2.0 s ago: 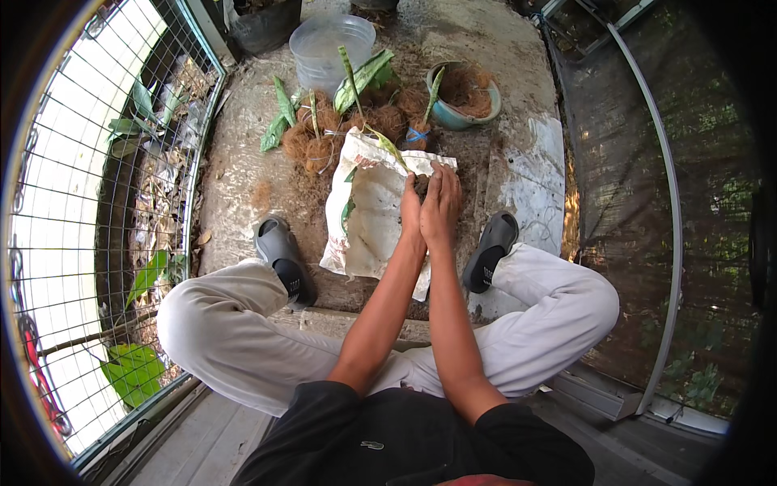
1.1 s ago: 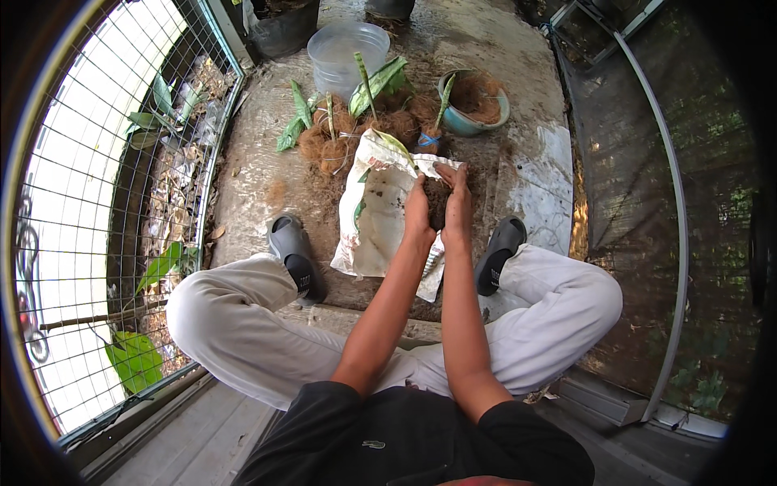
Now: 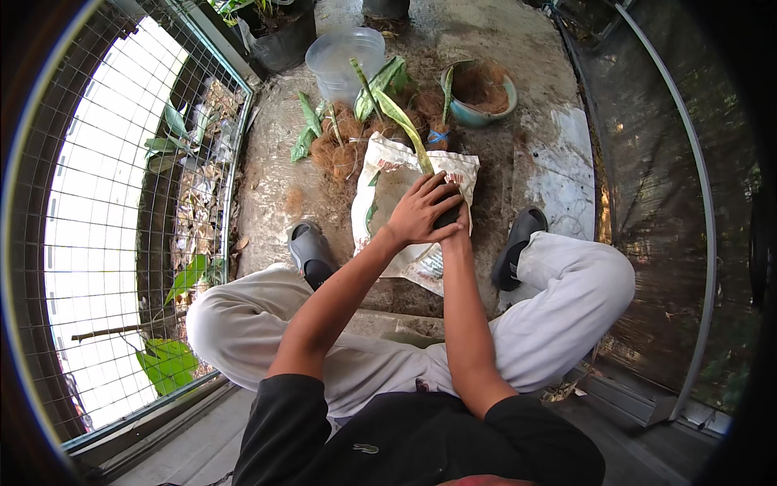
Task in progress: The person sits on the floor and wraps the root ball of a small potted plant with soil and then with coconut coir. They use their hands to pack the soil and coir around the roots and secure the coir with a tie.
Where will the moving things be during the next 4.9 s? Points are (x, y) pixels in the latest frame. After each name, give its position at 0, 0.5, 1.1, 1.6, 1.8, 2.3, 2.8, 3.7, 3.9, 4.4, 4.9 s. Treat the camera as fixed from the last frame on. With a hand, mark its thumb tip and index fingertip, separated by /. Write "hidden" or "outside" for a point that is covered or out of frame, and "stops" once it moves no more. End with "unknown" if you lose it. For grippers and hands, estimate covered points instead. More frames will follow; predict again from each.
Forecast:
snake plant with soil root ball: (444, 207) (440, 199) (435, 199) (438, 197) (433, 199) (441, 194) (437, 198) (436, 191) (436, 194) (421, 203) (437, 196)
left hand: (458, 225)/(460, 196) (457, 226)/(460, 204) (450, 220)/(454, 199) (453, 217)/(462, 191) (449, 219)/(457, 193) (460, 215)/(466, 188) (452, 216)/(458, 192) (440, 168)/(440, 181) (437, 180)/(444, 184) (414, 177)/(429, 181) (429, 157)/(412, 155)
right hand: (455, 187)/(443, 181) (457, 196)/(444, 186) (454, 196)/(442, 193) (450, 191)/(436, 186) (449, 194)/(430, 187) (463, 192)/(447, 181) (455, 194)/(438, 187) (453, 176)/(438, 177) (458, 178)/(443, 171) (450, 166)/(426, 172) (450, 174)/(427, 171)

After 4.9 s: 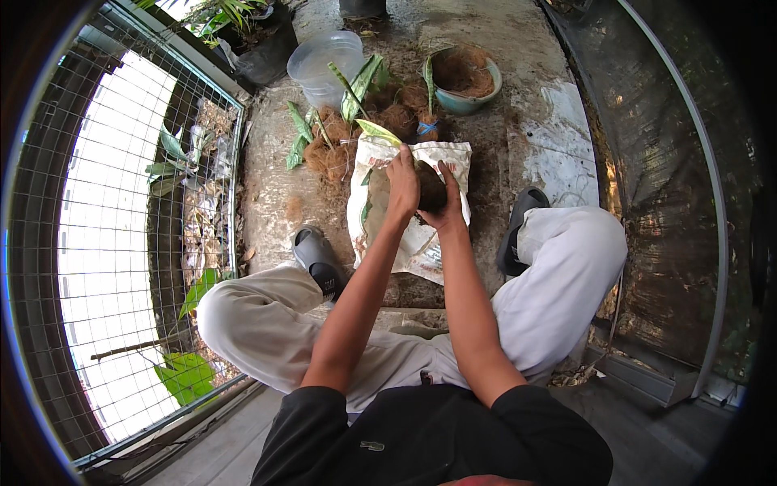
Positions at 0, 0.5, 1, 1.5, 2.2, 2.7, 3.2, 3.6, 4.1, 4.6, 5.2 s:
snake plant with soil root ball: (429, 186) (425, 179) (426, 184) (428, 182) (417, 169) (431, 176) (439, 180) (438, 186) (406, 182) (360, 192) (356, 213)
left hand: (413, 147)/(400, 148) (443, 187)/(446, 167) (445, 195)/(445, 175) (445, 200)/(448, 176) (403, 146)/(423, 151) (402, 138)/(405, 153) (450, 175)/(449, 162) (443, 149)/(429, 136) (408, 162)/(418, 170) (346, 174)/(361, 172) (347, 197)/(356, 198)
right hand: (441, 162)/(418, 162) (445, 173)/(428, 164) (446, 173)/(425, 164) (447, 174)/(429, 166) (443, 140)/(414, 143) (442, 153)/(424, 151) (448, 171)/(433, 164) (443, 153)/(427, 152) (407, 147)/(411, 142) (443, 165)/(443, 171) (457, 186)/(461, 181)

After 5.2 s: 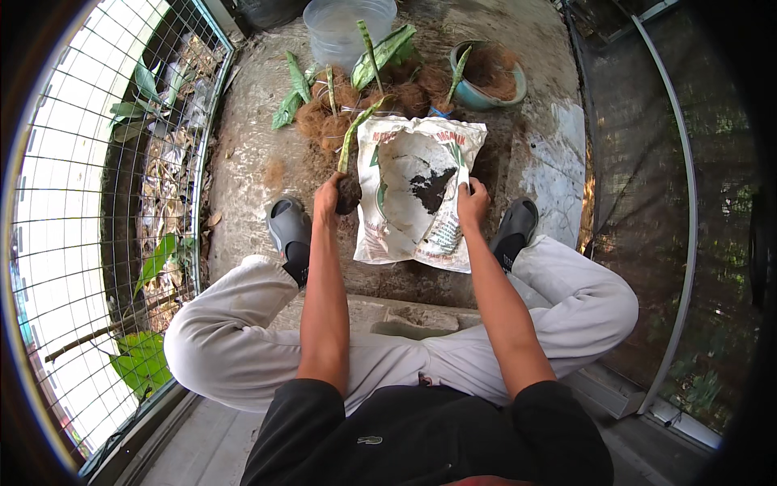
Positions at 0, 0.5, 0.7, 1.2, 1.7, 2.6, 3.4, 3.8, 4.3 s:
snake plant with soil root ball: (346, 192) (360, 201) (364, 201) (367, 201) (380, 194) (493, 171) (432, 152) (316, 181) (379, 158)
white printed sack: (415, 194) (412, 195) (416, 196) (416, 198) (422, 197) (445, 200) (422, 205) (387, 180) (387, 180)
handful of dark soil: (431, 190) (431, 190) (431, 190) (431, 190) (423, 185) hidden hidden (429, 180) (442, 166)
left hand: (339, 173)/(349, 175) (357, 181)/(367, 185) (362, 180)/(370, 185) (360, 182)/(373, 187) (375, 170)/(397, 174) (495, 148)/(501, 158) (428, 123)/(448, 134) (303, 158)/(322, 153) (357, 140)/(375, 130)
right hand: (459, 184)/(463, 179) (452, 178)/(455, 173) (455, 175)/(459, 170) (435, 168)/(432, 165) (433, 175)/(430, 171) (439, 201)/(431, 197) (435, 181)/(428, 177) (433, 173)/(427, 170) (451, 155)/(443, 148)

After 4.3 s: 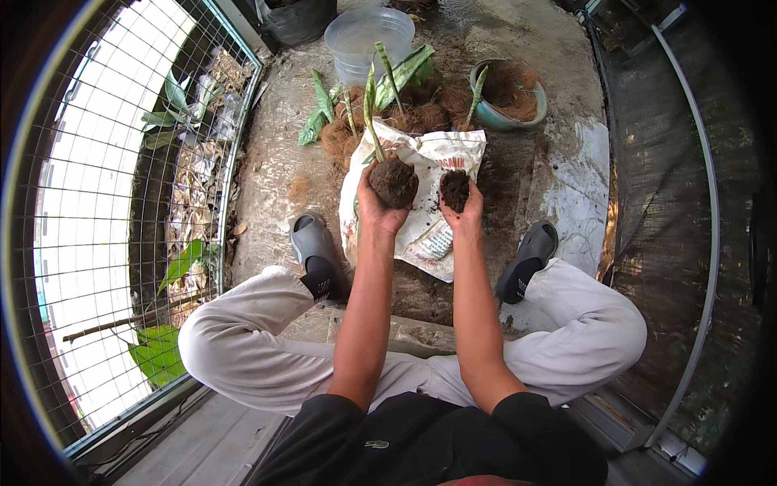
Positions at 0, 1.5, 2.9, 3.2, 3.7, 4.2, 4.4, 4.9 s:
snake plant with soil root ball: (393, 181) (450, 188) (437, 186) (433, 187) (434, 190) (430, 184) (432, 191) (448, 192)
left hand: (372, 163)/(390, 153) (426, 171)/(439, 166) (424, 175)/(441, 169) (423, 176)/(439, 170) (413, 173)/(432, 166) (413, 174)/(428, 171) (418, 177)/(413, 183) (473, 214)/(470, 182)
right hand: (469, 177)/(460, 170) (492, 159)/(474, 153) (444, 171)/(453, 153) (439, 171)/(454, 154) (470, 150)/(440, 142) (436, 157)/(422, 164) (440, 169)/(421, 175) (461, 170)/(446, 165)

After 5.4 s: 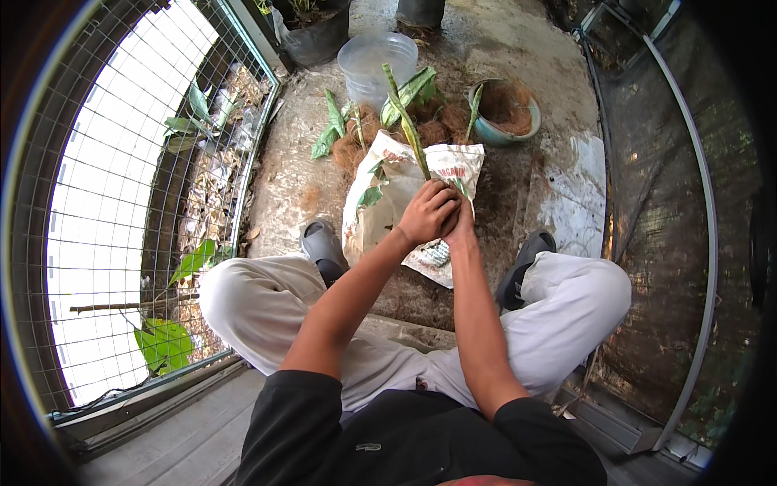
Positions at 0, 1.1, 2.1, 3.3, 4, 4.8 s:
left hand: (453, 214)/(456, 202) (451, 220)/(455, 205) (433, 178)/(446, 182) (468, 215)/(471, 186) (455, 208)/(462, 190) (460, 202)/(467, 182)
right hand: (455, 184)/(441, 182) (450, 192)/(433, 187) (448, 169)/(442, 157) (461, 171)/(439, 164) (460, 182)/(442, 177) (462, 173)/(447, 169)

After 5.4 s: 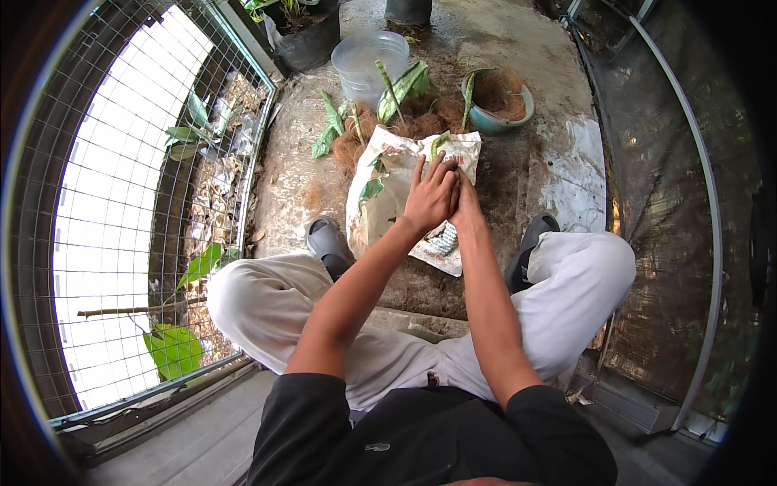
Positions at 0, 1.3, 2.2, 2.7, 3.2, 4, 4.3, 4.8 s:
snake plant with soil root ball: (444, 188) (442, 188) (435, 190) (404, 171) (397, 172) (448, 176) (457, 173) (450, 170)
white printed sack: (403, 200) (403, 200) (403, 200) (425, 202) (423, 240) (429, 245) stops
left hand: (455, 183)/(455, 170) (449, 180)/(451, 155) (431, 170)/(448, 171) (383, 141)/(400, 146) (373, 146)/(392, 149) (413, 152)/(444, 158) (418, 144)/(446, 155) (415, 141)/(450, 151)
right hand: (457, 165)/(444, 163) (448, 171)/(432, 168) (436, 168)/(438, 164) (459, 209)/(460, 208) (471, 264)/(477, 263) (465, 157)/(456, 155) (473, 157)/(462, 154) (443, 162)/(455, 153)

